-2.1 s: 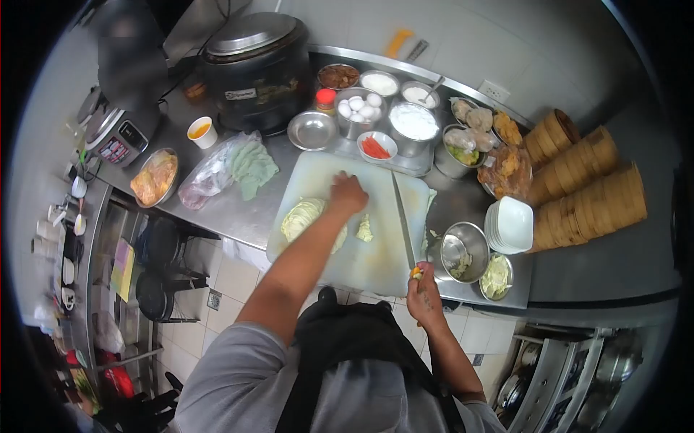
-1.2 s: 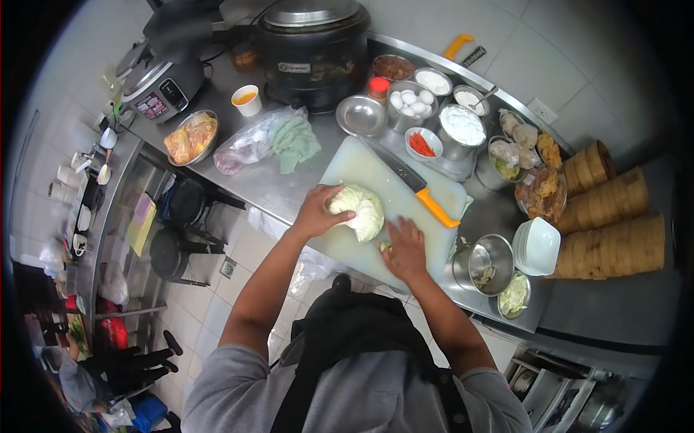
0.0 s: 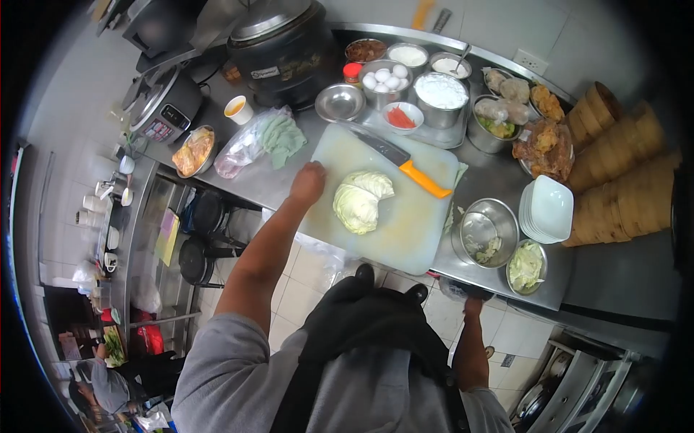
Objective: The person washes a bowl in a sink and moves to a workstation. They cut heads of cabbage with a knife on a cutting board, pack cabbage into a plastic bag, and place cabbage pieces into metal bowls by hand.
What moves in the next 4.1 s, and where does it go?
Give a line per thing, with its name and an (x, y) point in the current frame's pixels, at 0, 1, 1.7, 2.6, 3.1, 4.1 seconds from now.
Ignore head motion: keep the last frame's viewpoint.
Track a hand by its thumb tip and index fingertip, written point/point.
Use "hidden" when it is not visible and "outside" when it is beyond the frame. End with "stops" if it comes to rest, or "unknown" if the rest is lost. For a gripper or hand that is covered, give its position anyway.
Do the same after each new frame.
knife with orange handle: (401, 161) (389, 155) (391, 174) (275, 168) stops
cabbage head: (361, 199) (370, 196) (361, 197) (346, 200) (346, 196) (382, 174)
left hand: (322, 178)/(325, 173) (362, 218)/(351, 177) (345, 227)/(348, 185) (329, 225)/(331, 186) (337, 222)/(325, 183) (374, 166)/(356, 140)
right hand: (463, 293)/(468, 290) (411, 184)/(420, 163) (408, 215)/(419, 197) (353, 212)/(342, 191) (349, 212)/(337, 192) (380, 158)/(381, 151)

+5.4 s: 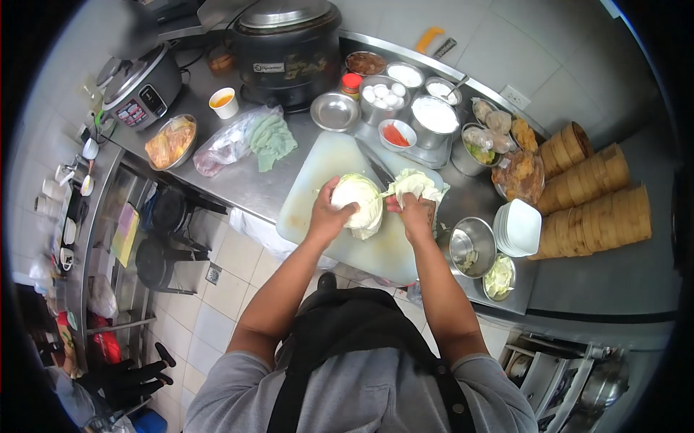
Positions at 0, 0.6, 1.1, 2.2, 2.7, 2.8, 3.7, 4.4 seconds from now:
cabbage head: (358, 201) (345, 204) (344, 204) (343, 211) (336, 210) (333, 216) (352, 193) (334, 192)
bunch of outer cabbage leaves: (415, 187) (387, 208) (382, 208) (374, 186) (362, 173) (341, 179) (370, 185) (389, 189)
left hand: (357, 205)/(337, 178) (325, 206)/(318, 196) (339, 222)/(322, 214) (348, 179)/(337, 187) (325, 185)/(323, 181) (323, 202)/(317, 200) (360, 219)/(348, 183) (340, 206)/(325, 180)
right hand: (403, 193)/(399, 183) (359, 226)/(380, 213) (361, 226)/(378, 206) (360, 195)/(371, 191) (346, 192)/(361, 182) (332, 195)/(352, 183) (358, 204)/(368, 188) (396, 194)/(395, 188)

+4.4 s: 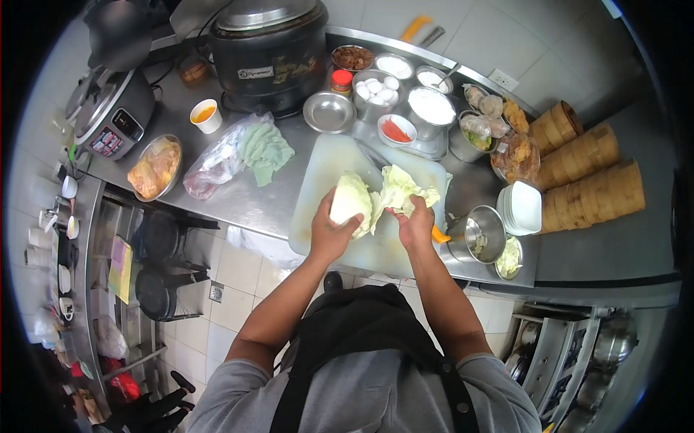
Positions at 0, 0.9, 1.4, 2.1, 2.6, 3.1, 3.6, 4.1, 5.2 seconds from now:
knife with orange handle: (380, 160) (380, 160) (380, 160) (380, 160) (380, 160) (380, 160) (399, 192) (402, 225) (373, 220)
cabbage head: (351, 202) (340, 204) (359, 207) (358, 213) (368, 214) (385, 215) (373, 217) (373, 215) (374, 208)
bunch of outer cabbage leaves: (403, 191) (451, 325) hidden hidden hidden hidden hidden hidden hidden
left hand: (361, 216)/(339, 191) (327, 199)/(313, 183) (361, 221)/(360, 187) (350, 236)/(345, 190) (361, 232)/(361, 191) (385, 220)/(391, 199) (367, 216)/(371, 202) (370, 211)/(371, 198) (372, 211)/(373, 201)
right hand: (412, 195)/(408, 188) (465, 316)/(463, 314) (430, 296)/(428, 297) (370, 225)/(377, 204) (449, 293)/(438, 288) (440, 286)/(444, 275) (420, 221)/(420, 212) (433, 241)/(435, 245) (392, 238)/(395, 240)

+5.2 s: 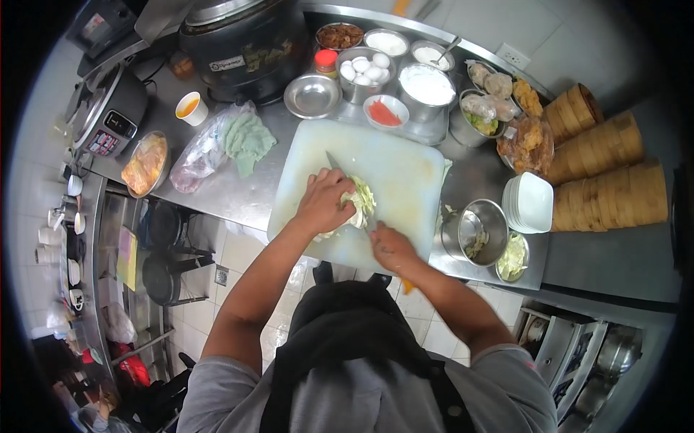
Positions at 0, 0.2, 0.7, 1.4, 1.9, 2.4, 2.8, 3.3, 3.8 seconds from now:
knife with orange handle: (360, 211) (359, 200) (378, 221) (366, 217) (350, 199) (344, 203) (349, 216) (338, 205) (340, 217)
cabbage head: (350, 202) (347, 207) (344, 205) (343, 208) (337, 210) (334, 209) (329, 218) stops
left hand: (348, 205)/(349, 194) (346, 205)/(348, 195) (346, 206)/(348, 197) (340, 204)/(339, 202) (333, 204)/(332, 201) (333, 203)/(331, 203) (322, 207)/(322, 203) (317, 212)/(318, 205) (319, 213)/(320, 209)
right hand: (373, 235)/(378, 236) (377, 225)/(383, 225) (398, 248)/(406, 249) (389, 241)/(397, 241) (375, 232)/(379, 229) (364, 241)/(367, 237) (382, 250)/(386, 245) (364, 235)/(366, 231) (361, 248)/(364, 244)

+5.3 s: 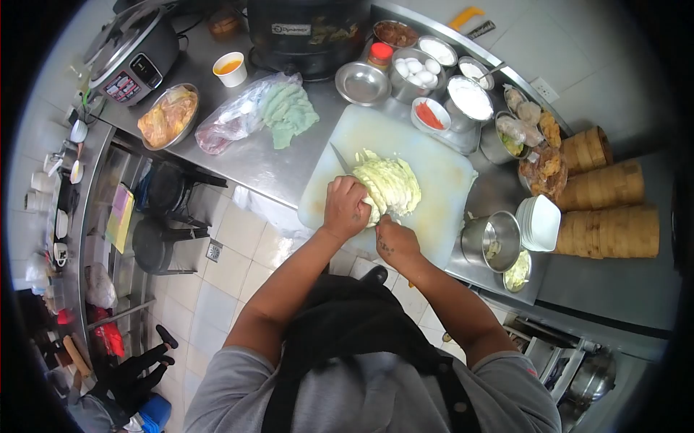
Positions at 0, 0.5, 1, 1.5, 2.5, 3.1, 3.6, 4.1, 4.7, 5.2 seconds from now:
knife with orange handle: (362, 195) (389, 186) (408, 212) (391, 194) (383, 211) (392, 226) (402, 198) (481, 239) (552, 276) (544, 285)
cabbage head: (365, 206) (379, 199) (371, 204) (372, 204) (377, 202) (377, 201) (371, 203) (370, 207) (482, 230) (484, 239)
left hand: (360, 200)/(363, 195) (388, 198)/(386, 187) (375, 196)/(379, 189) (373, 196)/(377, 188) (364, 201)/(368, 192) (363, 206)/(364, 195) (362, 208)/(372, 188) (366, 216)/(405, 202) (503, 252)/(530, 236) (503, 255)/(525, 237)
right hand: (380, 230)/(385, 228) (407, 223)/(411, 223) (433, 241)/(434, 240) (413, 230)/(415, 228) (400, 247)/(403, 244) (417, 267)/(419, 263) (414, 238)/(419, 237) (471, 280)/(474, 283) (533, 304)/(529, 306) (525, 316)/(522, 319)

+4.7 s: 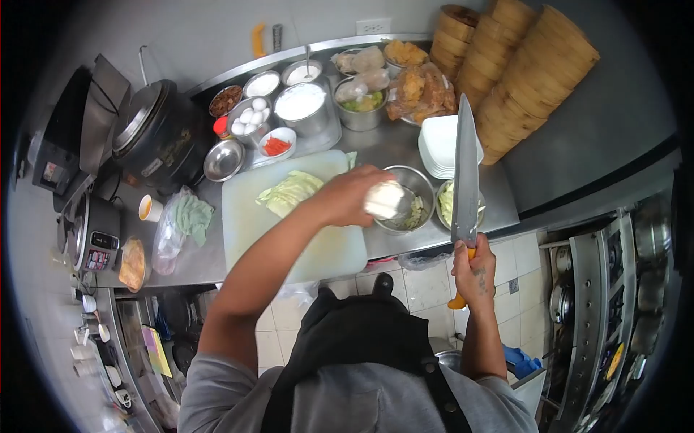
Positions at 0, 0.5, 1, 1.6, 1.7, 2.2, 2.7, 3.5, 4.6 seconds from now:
knife with orange handle: (465, 195) (474, 207) (396, 215) (398, 231) (397, 222) (458, 198) (498, 197) (472, 199) (362, 223)
cabbage head: (383, 199) (406, 202) (396, 198) (396, 198) (396, 198) (396, 198) hidden hidden hidden
pile of sliced cabbage: (291, 192) (291, 192) (303, 198) (305, 212) (305, 213) (324, 190) (406, 195) (406, 187) (385, 192)
left hand: (369, 217)/(392, 179) (403, 212)/(416, 177) (270, 228)/(304, 173) (286, 231)/(302, 191) (288, 230)/(304, 191) (321, 218)/(323, 167) (412, 211)/(406, 167) (408, 198)/(381, 170) (284, 207)/(279, 194)
right hand: (460, 241)/(461, 245) (469, 256)/(470, 260) (405, 272)/(409, 274) (398, 281)/(404, 285) (399, 274)/(404, 278) (451, 249)/(453, 253) (492, 242)/(492, 244) (475, 246)/(477, 248) (376, 260)/(383, 258)

